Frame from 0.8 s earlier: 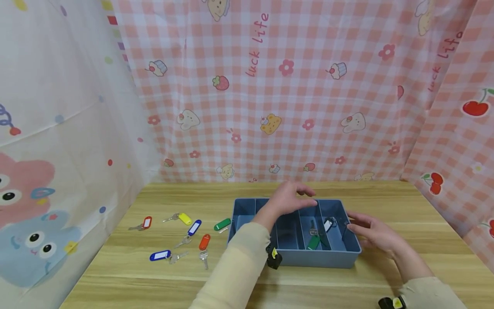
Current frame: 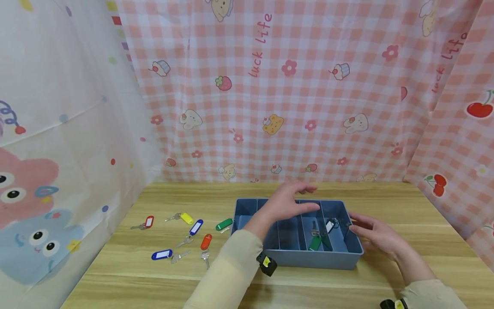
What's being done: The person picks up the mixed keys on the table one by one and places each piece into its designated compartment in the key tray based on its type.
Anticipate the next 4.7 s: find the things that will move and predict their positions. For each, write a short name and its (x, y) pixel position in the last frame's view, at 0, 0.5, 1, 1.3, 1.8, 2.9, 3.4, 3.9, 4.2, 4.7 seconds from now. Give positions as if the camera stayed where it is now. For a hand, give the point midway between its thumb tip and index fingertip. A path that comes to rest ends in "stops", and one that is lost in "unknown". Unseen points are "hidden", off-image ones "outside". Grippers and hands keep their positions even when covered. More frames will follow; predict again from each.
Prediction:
left hand: (314, 195) (311, 197) (307, 202) (300, 205) (274, 198) (231, 191) (227, 199) (229, 207) (231, 211) (231, 215)

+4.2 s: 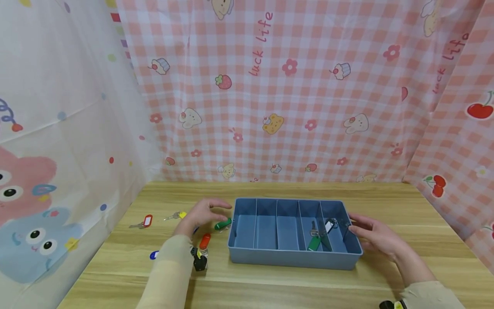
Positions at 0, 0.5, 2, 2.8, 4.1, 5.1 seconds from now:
key with green tag: (224, 225) (223, 225) (221, 229) (223, 223) (221, 208) (230, 198)
left hand: (230, 210) (230, 215) (227, 218) (225, 210) (220, 196) (230, 187)

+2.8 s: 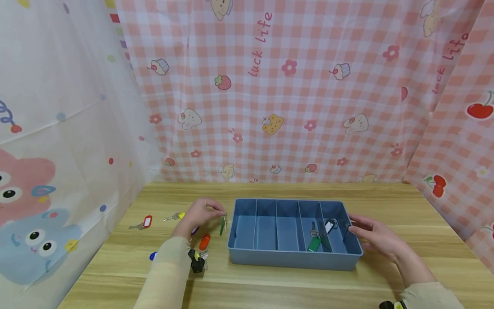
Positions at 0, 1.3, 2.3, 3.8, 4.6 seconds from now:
key with green tag: (223, 224) (220, 208) (230, 199) (263, 211) (280, 215)
left hand: (224, 210) (220, 197) (229, 187) (263, 197) (279, 201)

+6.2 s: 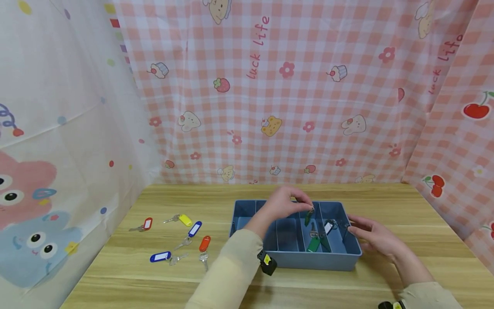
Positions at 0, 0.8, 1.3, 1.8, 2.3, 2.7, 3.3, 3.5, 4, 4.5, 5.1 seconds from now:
left hand: (308, 204) (308, 204) (311, 201) (313, 202) (305, 203) (300, 206) (284, 206) (277, 206) (253, 205) (238, 207) (217, 214)

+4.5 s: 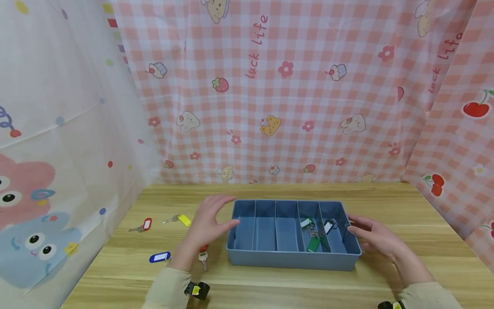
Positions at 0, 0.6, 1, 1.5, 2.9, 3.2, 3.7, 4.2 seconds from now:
left hand: (238, 207) (216, 214) (199, 219) (184, 228) (173, 255) stops

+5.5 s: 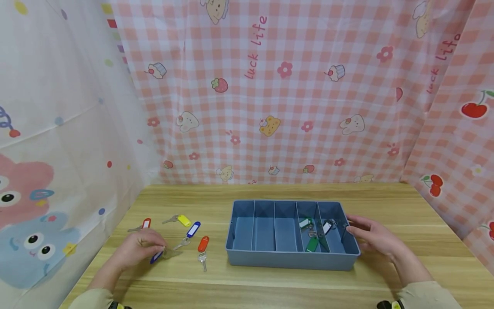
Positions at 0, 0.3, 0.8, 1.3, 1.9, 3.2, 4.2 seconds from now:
key with blue tag: (159, 254) (161, 251) (170, 247) (181, 244) (198, 238) (232, 217) (260, 208)
left hand: (168, 243) (168, 240) (173, 236) (183, 231) (199, 226) (233, 204) (261, 195)

